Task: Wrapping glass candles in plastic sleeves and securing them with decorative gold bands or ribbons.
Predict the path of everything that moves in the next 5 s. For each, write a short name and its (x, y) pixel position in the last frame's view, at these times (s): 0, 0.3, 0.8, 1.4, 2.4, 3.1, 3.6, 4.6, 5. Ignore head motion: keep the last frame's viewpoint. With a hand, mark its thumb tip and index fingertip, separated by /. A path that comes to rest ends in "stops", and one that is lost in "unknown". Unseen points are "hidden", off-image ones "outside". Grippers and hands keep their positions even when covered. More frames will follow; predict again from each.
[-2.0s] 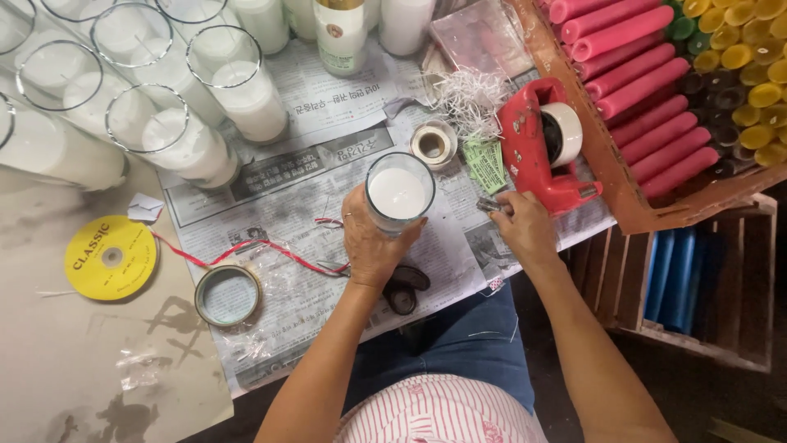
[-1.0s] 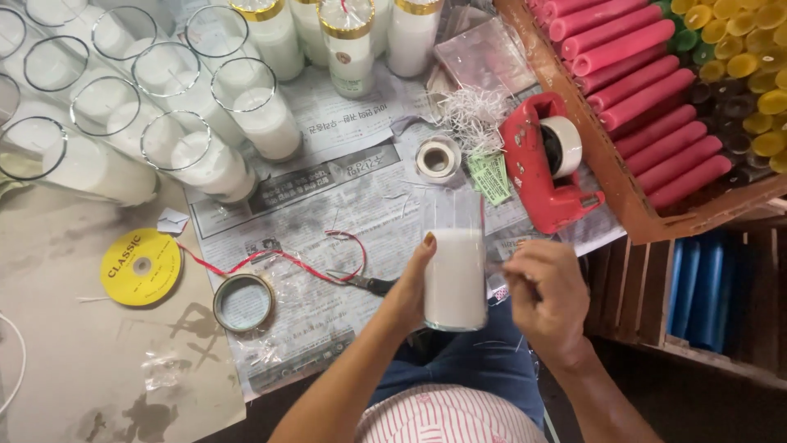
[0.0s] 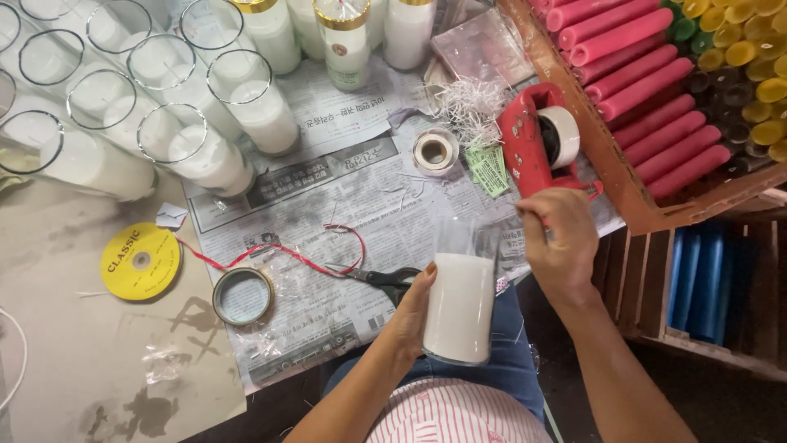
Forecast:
white candle in clear glass: (461, 293) (453, 275) (466, 242) (464, 243) (467, 242) (469, 241) (473, 246) (423, 207) (405, 203)
small metal clipper: (512, 215) (561, 209) (503, 234) hidden (492, 244) (492, 240) (498, 246) (488, 229) (487, 229)
left hand: (435, 262)/(466, 269) (458, 298)/(451, 246) (446, 264)/(458, 211) (449, 268)/(456, 213) (450, 267)/(460, 212) (450, 265)/(461, 211) (452, 268)/(469, 217) (423, 252)/(387, 189) (420, 237)/(381, 180)
right hand: (524, 198)/(517, 205) (560, 215)/(566, 213) (515, 229)/(514, 228) (498, 223)/(498, 226) (507, 224)/(510, 240) (509, 223)/(509, 238) (511, 248)/(514, 255) (501, 239)/(501, 224) (493, 198)/(508, 187)

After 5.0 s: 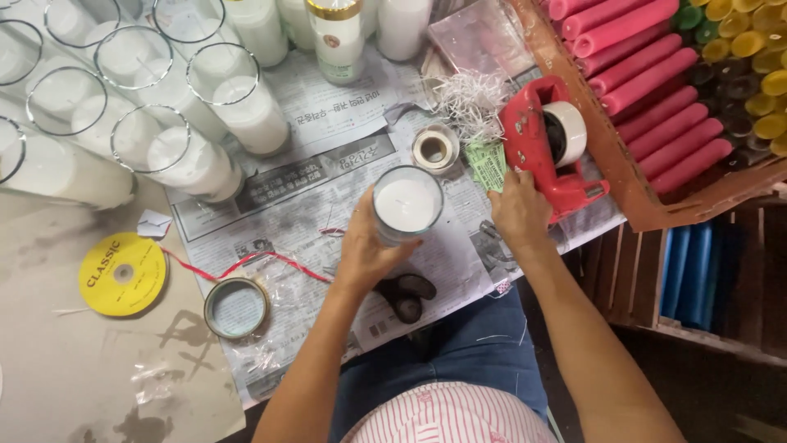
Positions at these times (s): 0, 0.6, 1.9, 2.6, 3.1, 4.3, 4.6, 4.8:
white candle in clear glass: (406, 207) (402, 203) (429, 224) (411, 228) (419, 233) (444, 236) stops
green paper label: (494, 182) (490, 188) (440, 263) (426, 266) (436, 271) (458, 275) (446, 279) (448, 274)
left hand: (422, 242)/(379, 183) (419, 241)/(376, 183) (442, 270)/(423, 221) (432, 268)/(411, 226) (440, 273)/(416, 225) (462, 280)/(432, 231) (447, 281)/(440, 238) (443, 273)/(440, 244)
right hand: (492, 196)/(507, 184) (513, 192)/(507, 196) (463, 256)/(468, 266) (607, 183)/(603, 179) (610, 179)/(605, 179) (478, 274)/(499, 272) (485, 275)/(500, 258) (528, 252)/(531, 241)

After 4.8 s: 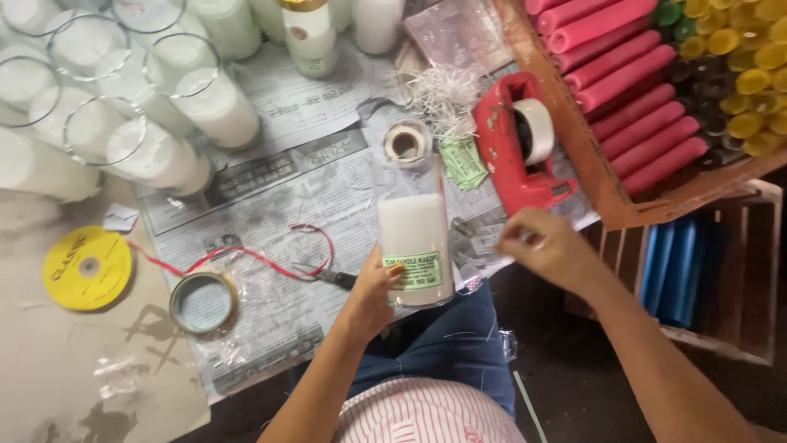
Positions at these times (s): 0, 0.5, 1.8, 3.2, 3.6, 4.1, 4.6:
white candle in clear glass: (412, 231) (418, 238) (394, 243) (374, 217) (378, 208) stops
green paper label: (412, 271) (430, 276) (451, 248) hidden hidden hidden hidden
left hand: (405, 270)/(407, 240) (415, 284)/(412, 227) (447, 265)/(426, 247) (384, 262)/(367, 188) (352, 178)/(364, 152) (409, 178)/(396, 120) (378, 141)/(379, 117)
right hand: (498, 249)/(501, 238) (558, 180)/(555, 177) (462, 266)/(460, 281) (448, 208)/(449, 206) (434, 162)/(426, 148) (420, 168)/(430, 149) (428, 163)/(427, 152)

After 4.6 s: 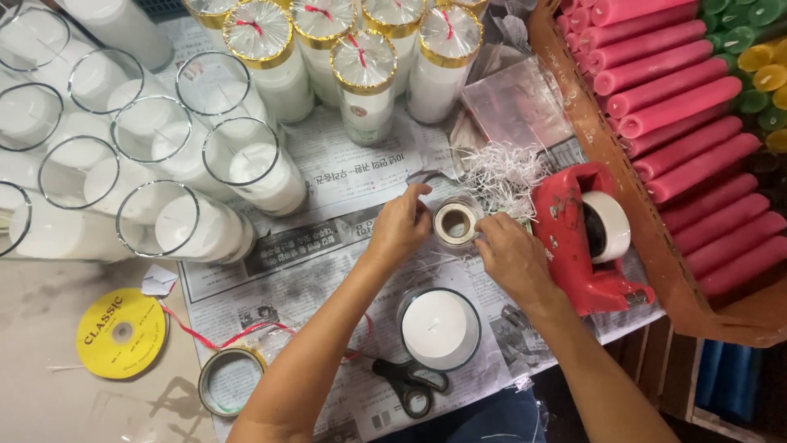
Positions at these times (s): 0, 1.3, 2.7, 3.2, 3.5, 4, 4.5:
white candle in clear glass: (438, 329) (438, 329) (438, 329) (438, 329) (438, 329) (431, 308) (449, 352)
small round sticker: hidden (453, 218) (446, 218) (476, 295) (502, 353) (559, 365) (459, 361)
left hand: (425, 216)/(428, 191) (448, 231)/(440, 197) (447, 219)/(447, 214) (462, 305)/(478, 290) (451, 351)/(455, 302) (451, 349)/(431, 261) (426, 306)/(446, 290)
right hand: (476, 243)/(476, 231) (471, 189)/(470, 180) (498, 206)/(489, 205) (495, 300)/(492, 283) (516, 362)/(520, 357) (579, 377)/(575, 364) (468, 362)/(467, 362)

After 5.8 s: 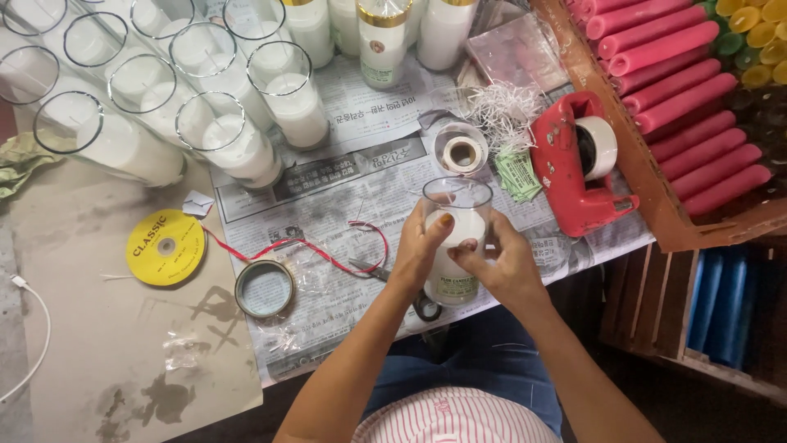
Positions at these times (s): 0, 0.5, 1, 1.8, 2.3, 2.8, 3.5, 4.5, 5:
white candle in clear glass: (454, 240) (457, 203) stops
roll of gold tape: (264, 289) (264, 289) (261, 283) (320, 289) (457, 304) (463, 313) (461, 314) (457, 304) (463, 303)
left hand: (454, 218)/(452, 195) (453, 237)/(442, 166) (319, 298)/(308, 283) (316, 318)/(320, 299) (431, 307)/(447, 301) (449, 312)/(462, 306) (415, 301)/(434, 304) (427, 307)/(431, 294) (451, 317)/(453, 298)
right hand: (448, 252)/(469, 215) (438, 241)/(478, 182) (485, 256)/(485, 238) (502, 273)/(499, 253) (494, 292)/(474, 285) (485, 308)/(481, 308) (494, 325)/(484, 319) (491, 315)/(477, 297) (478, 318)/(465, 294)

